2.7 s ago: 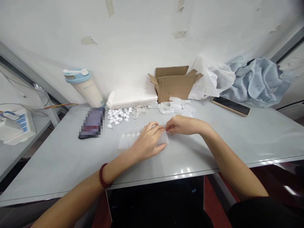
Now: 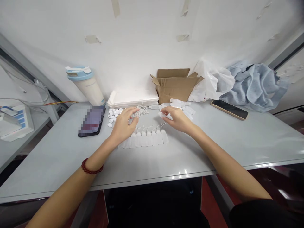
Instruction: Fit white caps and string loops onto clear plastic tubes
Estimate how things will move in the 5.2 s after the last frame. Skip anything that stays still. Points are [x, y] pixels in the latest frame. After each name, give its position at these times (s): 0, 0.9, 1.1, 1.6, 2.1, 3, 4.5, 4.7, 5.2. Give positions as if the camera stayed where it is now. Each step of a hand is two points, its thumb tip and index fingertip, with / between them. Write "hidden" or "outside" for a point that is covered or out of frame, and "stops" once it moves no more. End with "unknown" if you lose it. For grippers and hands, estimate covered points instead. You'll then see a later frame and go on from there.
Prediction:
clear plastic tube: [162, 115] [160, 116] [160, 115] [154, 121] [151, 122] [151, 121] [152, 124] [153, 124] [159, 117]
white cap with string loop: [138, 111] [130, 111] [129, 111] [144, 119] [148, 121] [148, 121] [149, 120] [150, 120] [158, 114]
left hand: [137, 116]/[140, 110] [131, 112]/[134, 110] [134, 113]/[135, 103] [143, 121]/[147, 115] [149, 126]/[153, 118] [147, 125]/[153, 119] [150, 124]/[146, 120] [150, 123]/[146, 119] [159, 129]/[161, 116]
right hand: [164, 117]/[160, 114] [162, 119]/[159, 115] [162, 119]/[158, 115] [156, 123]/[154, 120] [155, 126]/[153, 119] [155, 123]/[153, 119] [151, 127]/[152, 122] [150, 128]/[152, 123] [156, 118]/[161, 116]

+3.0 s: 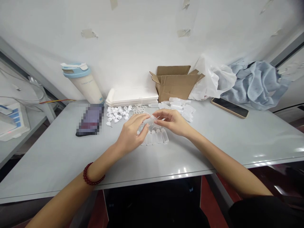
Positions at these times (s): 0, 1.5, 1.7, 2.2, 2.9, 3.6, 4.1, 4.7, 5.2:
clear plastic tube: [151, 120] [152, 122] [152, 122] [160, 115] [173, 134] [170, 134] stops
white cap with string loop: [147, 120] [149, 119] [149, 119] [158, 112] hidden hidden [167, 129] stops
left hand: [146, 124]/[153, 118] [150, 122]/[145, 118] [149, 122]/[146, 118] [159, 128]/[160, 115] [171, 140]/[173, 130] [170, 141]/[168, 131] [155, 119]/[155, 116] [139, 120]/[145, 123] [135, 106]/[137, 106]
right hand: [154, 121]/[152, 118] [151, 126]/[152, 121] [150, 127]/[152, 121] [156, 117]/[161, 115] [173, 130]/[174, 133] [174, 129]/[171, 134] [169, 116]/[168, 119] [160, 114]/[158, 112] [166, 111]/[162, 108]

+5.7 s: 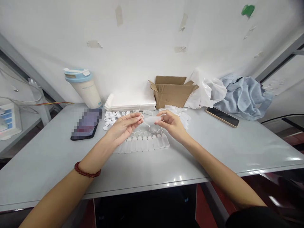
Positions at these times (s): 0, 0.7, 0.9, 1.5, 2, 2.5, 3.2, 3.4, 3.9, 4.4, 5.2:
clear plastic tube: [151, 119] [151, 121] [151, 122] [151, 125] [152, 126] [152, 126] [158, 125] [160, 127] [173, 136] [171, 137] [171, 140]
white cap with string loop: [142, 117] [145, 120] [145, 120] [146, 122] [147, 123] [150, 123] [156, 119] [158, 120] hidden hidden [168, 134]
left hand: [140, 118]/[140, 115] [144, 118]/[145, 119] [147, 118]/[146, 120] [148, 120]/[148, 125] [150, 122]/[149, 129] [150, 126]/[151, 129] [157, 132]/[160, 122] [161, 132]/[163, 121] [174, 143]/[173, 136] [173, 144]/[169, 138] [138, 114]/[139, 112]
right hand: [155, 121]/[157, 117] [154, 122]/[158, 120] [153, 124]/[158, 122] [149, 129]/[156, 127] [149, 129]/[154, 129] [151, 130]/[148, 122] [154, 123]/[153, 123] [158, 120]/[156, 124] [172, 128]/[177, 136] [171, 131]/[174, 137] [161, 114]/[159, 117]

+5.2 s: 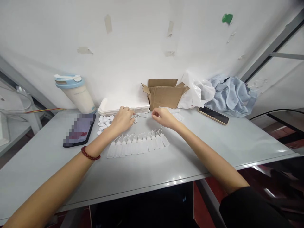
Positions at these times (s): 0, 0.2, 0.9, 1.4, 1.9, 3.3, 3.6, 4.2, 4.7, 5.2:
clear plastic tube: [143, 115] [143, 115] [148, 115] [142, 125] [142, 127] [146, 128] [147, 127] [147, 129] [148, 133] [164, 139]
white cap with string loop: hidden hidden [124, 111] [135, 123] [136, 124] [145, 122] [145, 122] [145, 123] [147, 127] [161, 130]
left hand: [132, 117]/[133, 114] [131, 118]/[132, 118] [125, 108]/[125, 108] [136, 123]/[134, 123] [137, 124]/[135, 123] [142, 134]/[147, 124] [142, 135]/[148, 126] [143, 133]/[145, 122] [149, 139]/[151, 127] [165, 140]/[166, 131]
right hand: [154, 116]/[153, 118] [145, 115]/[143, 112] [153, 118]/[152, 117] [147, 129]/[147, 127] [147, 130]/[147, 130] [148, 132]/[147, 125] [148, 132]/[145, 122] [146, 131]/[144, 126] [145, 132]/[143, 134] [162, 131]/[163, 136]

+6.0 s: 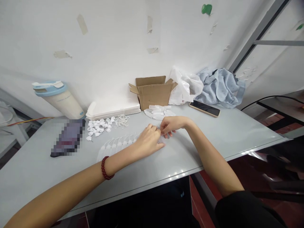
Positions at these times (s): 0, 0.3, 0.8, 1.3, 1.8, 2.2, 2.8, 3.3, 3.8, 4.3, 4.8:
clear plastic tube: hidden hidden hidden hidden [158, 114] [157, 115] [155, 109] [143, 115] [131, 128] [129, 130] [130, 132]
white cap with string loop: hidden hidden hidden hidden hidden hidden [113, 121] [113, 123] [123, 127] [122, 129] [126, 130]
left hand: [164, 143]/[162, 138] [162, 144]/[160, 139] [162, 144]/[158, 138] [136, 125]/[134, 123] [106, 125]/[113, 123] [112, 130]/[119, 125] [111, 128]/[119, 120] [114, 124]/[117, 116] [122, 125]/[123, 125] [124, 126]/[126, 128] [128, 130]/[129, 137]
right hand: [162, 136]/[165, 137] [162, 136]/[165, 137] [163, 134]/[165, 135] [165, 115]/[165, 117] [158, 116]/[154, 113] [157, 117]/[153, 114] [155, 110]/[151, 103] [146, 117]/[149, 113] [134, 133]/[142, 131] [132, 136]/[140, 133] [132, 138]/[135, 131]

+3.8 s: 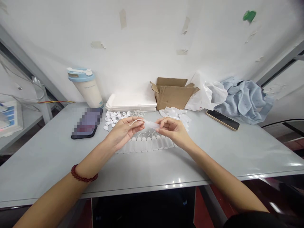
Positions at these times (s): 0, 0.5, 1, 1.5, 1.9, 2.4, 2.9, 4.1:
clear plastic tube: [152, 125] [150, 127] [150, 129] [151, 132] [149, 129] [149, 130] [148, 153] [120, 174]
white cap with string loop: [143, 123] [143, 124] [147, 126] [147, 129] [145, 127] [145, 128] [146, 143] [123, 161]
left hand: [142, 121]/[143, 120] [146, 122]/[146, 124] [149, 127]/[148, 134] [150, 131]/[149, 138] [152, 131]/[151, 132] [153, 134]/[147, 137] [146, 161]/[147, 147] [112, 183]/[126, 171]
right hand: [156, 131]/[162, 130] [153, 133]/[160, 132] [151, 136]/[154, 129] [150, 137]/[146, 129] [151, 135]/[146, 127] [150, 137]/[147, 130] [146, 149]/[142, 150] [134, 181]/[128, 175]

